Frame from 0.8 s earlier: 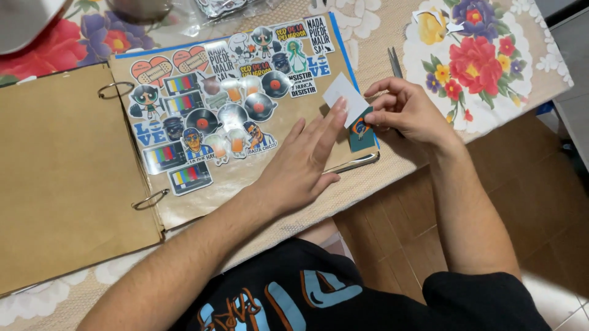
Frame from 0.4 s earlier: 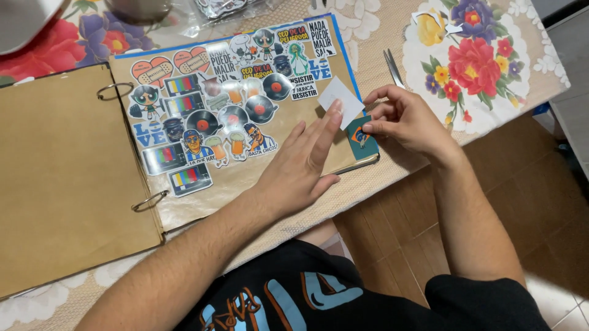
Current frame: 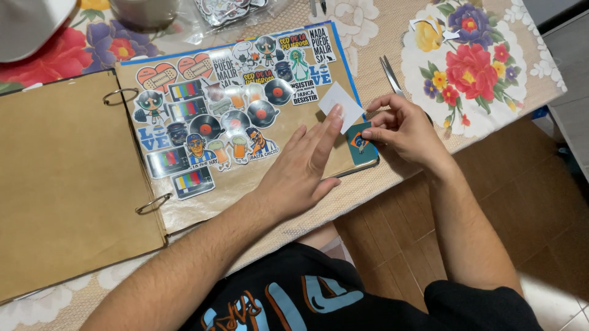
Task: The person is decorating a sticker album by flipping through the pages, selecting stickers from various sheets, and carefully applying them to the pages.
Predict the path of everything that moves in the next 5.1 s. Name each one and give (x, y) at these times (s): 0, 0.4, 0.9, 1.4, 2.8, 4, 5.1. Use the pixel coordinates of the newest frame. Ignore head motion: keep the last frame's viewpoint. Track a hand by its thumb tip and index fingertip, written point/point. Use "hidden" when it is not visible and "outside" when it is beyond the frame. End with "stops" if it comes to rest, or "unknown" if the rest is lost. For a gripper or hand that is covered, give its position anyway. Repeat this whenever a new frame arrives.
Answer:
teal sticker with orange diamond emblem: (361, 143) (361, 143) (362, 143) (441, 149) (365, 128) hidden (387, 94)
white-backed teal sticker: (341, 106) (340, 106) (340, 107) (331, 85) outside outside hidden
brown album page with record and TV stickers: (245, 131) (245, 131) (245, 131) (236, 134) hidden hidden (188, 105)
blue album divider sheet: hidden hidden hidden (347, 142) (107, 89) hidden hidden
album page with rectangular anime stickers: hidden hidden hidden hidden (261, 141) (85, 101) (243, 59)
album page with number 22 stickers: hidden hidden hidden hidden hidden (249, 146) (280, 146)
left hand: (339, 187)/(341, 120) (338, 186)/(341, 121) (339, 181)/(342, 115) (316, 146)/(312, 87) (159, 123)/outside (44, 116)/outside (234, 107)/(28, 89)
right hand: (365, 134)/(369, 113) (362, 137)/(369, 117) (365, 134)/(367, 114) (457, 145)/(473, 152) (362, 172)/(384, 124) unknown

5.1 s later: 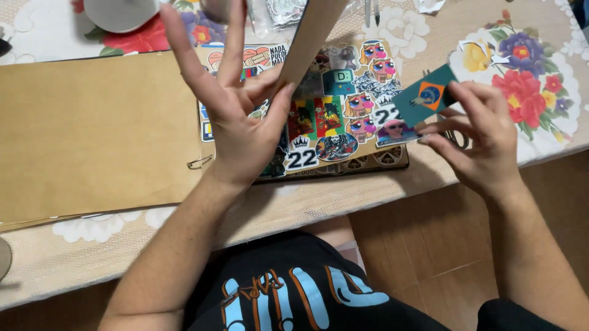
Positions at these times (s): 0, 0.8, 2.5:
teal sticker with orange diamond emblem: (426, 96) (411, 97) hidden
album page with number 22 stickers: (327, 110) (194, 55) hidden
album page with portrait stickers: hidden (302, 114) (199, 65)
left hand: (291, 82)/(171, 29) (159, 44)/outside (163, 50)/outside
right hand: (427, 135)/(453, 85) (399, 145)/(438, 87) unknown

